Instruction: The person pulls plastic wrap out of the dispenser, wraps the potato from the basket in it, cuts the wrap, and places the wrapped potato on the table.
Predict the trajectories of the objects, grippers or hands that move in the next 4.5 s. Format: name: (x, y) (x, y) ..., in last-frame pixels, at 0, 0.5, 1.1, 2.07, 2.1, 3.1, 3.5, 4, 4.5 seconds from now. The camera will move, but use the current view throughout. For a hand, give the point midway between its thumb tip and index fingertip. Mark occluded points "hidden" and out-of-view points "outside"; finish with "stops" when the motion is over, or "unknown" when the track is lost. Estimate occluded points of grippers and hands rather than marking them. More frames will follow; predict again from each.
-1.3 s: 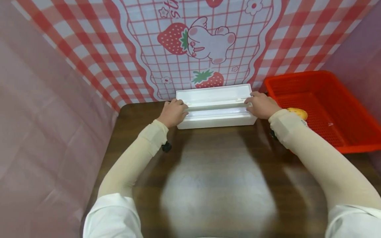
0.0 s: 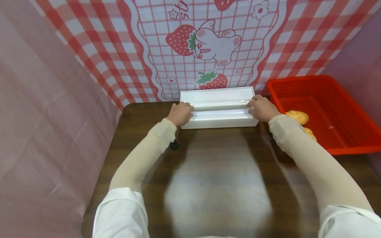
left hand: (197, 112) (195, 116) (195, 114) (192, 108) (192, 108) (192, 107) (193, 106) (192, 104) (192, 103)
right hand: (251, 109) (252, 109) (252, 108) (253, 105) (253, 105) (255, 102) (257, 101) (258, 100) (259, 98)

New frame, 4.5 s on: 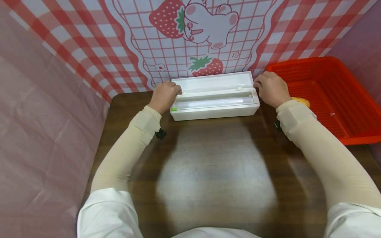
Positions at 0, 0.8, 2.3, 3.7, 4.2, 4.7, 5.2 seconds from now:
clear plastic wrap sheet: (216, 97) (216, 95) (217, 91) (218, 87) (219, 85) stops
left hand: (185, 93) (184, 90) (182, 84) (180, 76) (180, 74) (179, 70) (179, 68)

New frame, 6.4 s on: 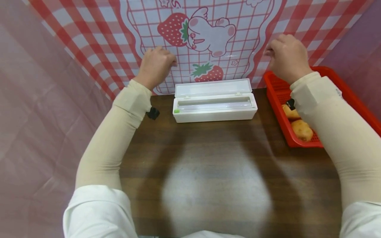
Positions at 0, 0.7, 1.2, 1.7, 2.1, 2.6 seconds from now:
clear plastic wrap sheet: (218, 82) (219, 79) (219, 77) (218, 75) (218, 73) (218, 69)
left hand: (179, 64) (179, 59) (178, 55) (176, 50) (175, 44) (174, 37)
right hand: (271, 53) (274, 47) (276, 43) (278, 37) (281, 32) (286, 23)

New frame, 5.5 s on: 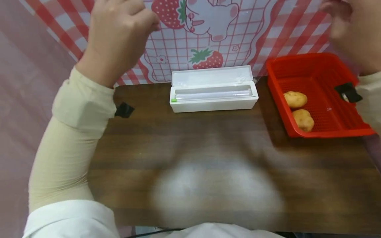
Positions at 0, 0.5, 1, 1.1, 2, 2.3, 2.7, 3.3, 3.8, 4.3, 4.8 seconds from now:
clear plastic wrap sheet: hidden (226, 118) (222, 142) (221, 142) (219, 142) stops

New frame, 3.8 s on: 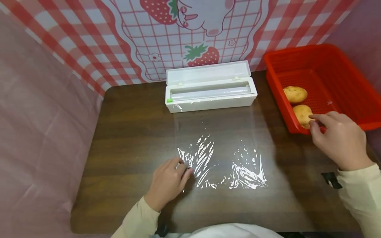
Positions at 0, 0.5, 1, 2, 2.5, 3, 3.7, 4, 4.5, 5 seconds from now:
yellow potato: (303, 116) (303, 116) (304, 117) (308, 113) (312, 102) (303, 100) (295, 101) (290, 103) (281, 106) (275, 108)
left hand: (192, 169) (192, 165) (192, 165) (198, 166) (201, 165) stops
right hand: (315, 122) (315, 110) (310, 114) (317, 116) (322, 106) (312, 103) (304, 103) (300, 106) (289, 110) (284, 113)

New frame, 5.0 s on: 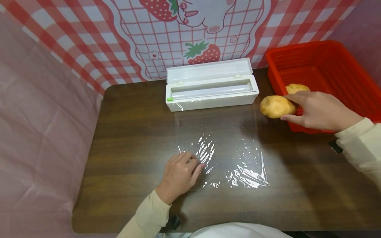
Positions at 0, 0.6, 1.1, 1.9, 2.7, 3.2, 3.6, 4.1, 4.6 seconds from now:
yellow potato: (277, 106) (260, 114) (252, 120) (236, 133) (224, 146) (221, 154) (220, 158) stops
left hand: (204, 165) (205, 165) (204, 165) (203, 166) (203, 166) (204, 166) (205, 164) (218, 158) (220, 161)
right hand: (287, 112) (269, 117) (260, 122) (245, 135) (232, 146) (229, 154) (227, 158) (225, 161) (225, 162)

